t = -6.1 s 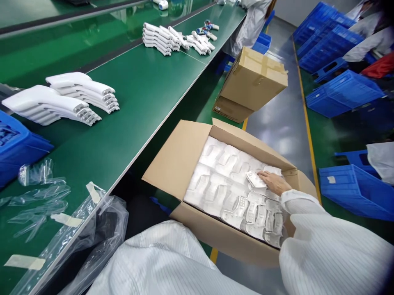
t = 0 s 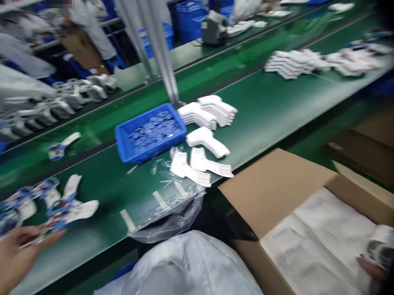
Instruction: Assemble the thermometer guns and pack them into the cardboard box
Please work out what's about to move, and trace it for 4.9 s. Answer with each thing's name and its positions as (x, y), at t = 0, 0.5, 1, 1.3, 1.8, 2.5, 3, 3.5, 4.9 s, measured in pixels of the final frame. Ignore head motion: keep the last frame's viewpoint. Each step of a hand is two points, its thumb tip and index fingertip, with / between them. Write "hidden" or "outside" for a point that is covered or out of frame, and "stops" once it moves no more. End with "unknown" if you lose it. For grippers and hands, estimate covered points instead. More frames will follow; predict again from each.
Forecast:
stack of white thermometer shells: hidden (231, 190) (251, 130) (241, 129) (246, 130) (248, 127) (250, 130) (250, 130) hidden
white thermometer shell half: (188, 170) (188, 170) (188, 170) (184, 168) (193, 174) (193, 182) (186, 175) (179, 176) hidden
white thermometer shell half: (208, 164) (208, 164) (208, 164) (208, 164) (201, 158) (210, 163) (204, 163) (182, 172) hidden

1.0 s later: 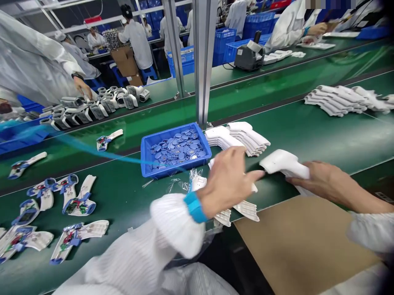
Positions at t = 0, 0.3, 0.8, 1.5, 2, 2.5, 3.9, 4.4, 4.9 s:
stack of white thermometer shells: (284, 166) (275, 165) (286, 170) (287, 166) (287, 169) (287, 169) hidden hidden hidden
white thermometer shell half: (206, 199) (207, 199) (216, 208) (214, 217) (207, 206) (199, 204) hidden hidden hidden
white thermometer shell half: (243, 207) (243, 207) (227, 191) (237, 200) (229, 196) (202, 200) hidden hidden hidden
open thermometer half with electronics: (26, 165) (26, 165) (26, 165) (26, 165) (26, 165) (26, 165) hidden (97, 161) (81, 206)
open thermometer half with electronics: (108, 139) (108, 139) (108, 139) (108, 139) (108, 139) (108, 139) (108, 139) (124, 115) (97, 128)
left hand: (261, 172)/(248, 152) (190, 186)/(196, 185) (218, 195)/(225, 188) (221, 220)/(228, 199) (187, 189)/(194, 191) (174, 205)/(190, 193) unknown
right hand: (278, 171)/(293, 172) (273, 172)/(291, 157) (240, 200)/(230, 190) (291, 177)/(302, 165) (248, 199)/(246, 189) (210, 214)/(213, 210) unknown

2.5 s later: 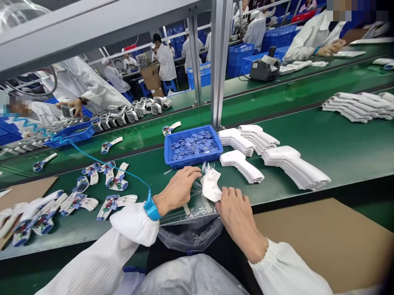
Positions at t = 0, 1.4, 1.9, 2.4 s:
open thermometer half with electronics: (110, 145) hidden (132, 151) (123, 178)
open thermometer half with electronics: (171, 128) (171, 128) (176, 118) (160, 122)

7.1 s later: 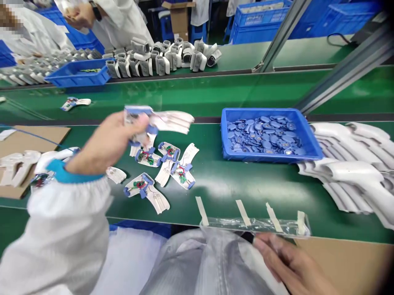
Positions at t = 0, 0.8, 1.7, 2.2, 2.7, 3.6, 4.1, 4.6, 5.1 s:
thermometer body with electronics: (154, 121) (246, 192) (247, 186) (259, 190) (250, 190) (259, 213) (244, 207) (235, 199) (240, 195)
white thermometer cover shell: (357, 172) (357, 172) (357, 172) (296, 183) (244, 192) (251, 219) (238, 209) (235, 198) (243, 195)
left hand: (154, 114)/(151, 128) (241, 200)/(237, 193) (230, 172)/(226, 185) (250, 187)/(239, 188) (253, 198)/(242, 187) (234, 214)/(236, 187) (246, 226)/(229, 203) (255, 218)/(240, 201) (251, 206)/(242, 190)
right hand: (257, 247)/(253, 255) (246, 189)/(243, 192) (285, 193)/(281, 186) unknown

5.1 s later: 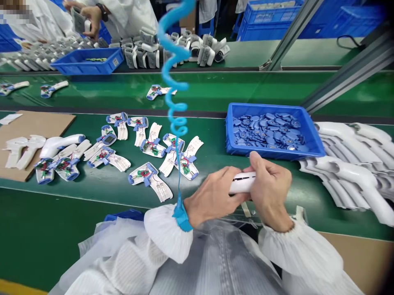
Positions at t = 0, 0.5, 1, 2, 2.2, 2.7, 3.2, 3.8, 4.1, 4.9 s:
thermometer body with electronics: (244, 182) (237, 182) (246, 185) (197, 164) (205, 158) (215, 155) (203, 165) (219, 149) (232, 146) (239, 179)
white thermometer cover shell: (244, 186) (237, 185) (246, 187) (196, 164) (205, 157) (216, 155) (207, 163) (220, 149) (233, 147) (244, 179)
small blue battery cap: hidden hidden hidden hidden hidden hidden hidden (250, 124) (248, 135) hidden
left hand: (252, 195)/(244, 181) (250, 199)/(234, 182) (260, 200)/(242, 185) (206, 176)/(202, 151) (204, 165)/(202, 158) (210, 162)/(212, 152) (210, 148)/(205, 156) (230, 149)/(227, 148) (245, 147)/(242, 140) (231, 157)/(221, 173)
right hand: (252, 152)/(248, 174) (247, 152)/(243, 179) (264, 151)/(248, 176) (194, 129)/(199, 153) (220, 109)/(215, 125) (240, 116)/(235, 121) (227, 126)/(230, 122) (248, 117)/(240, 117) (250, 135)/(241, 135) (241, 177)/(237, 177)

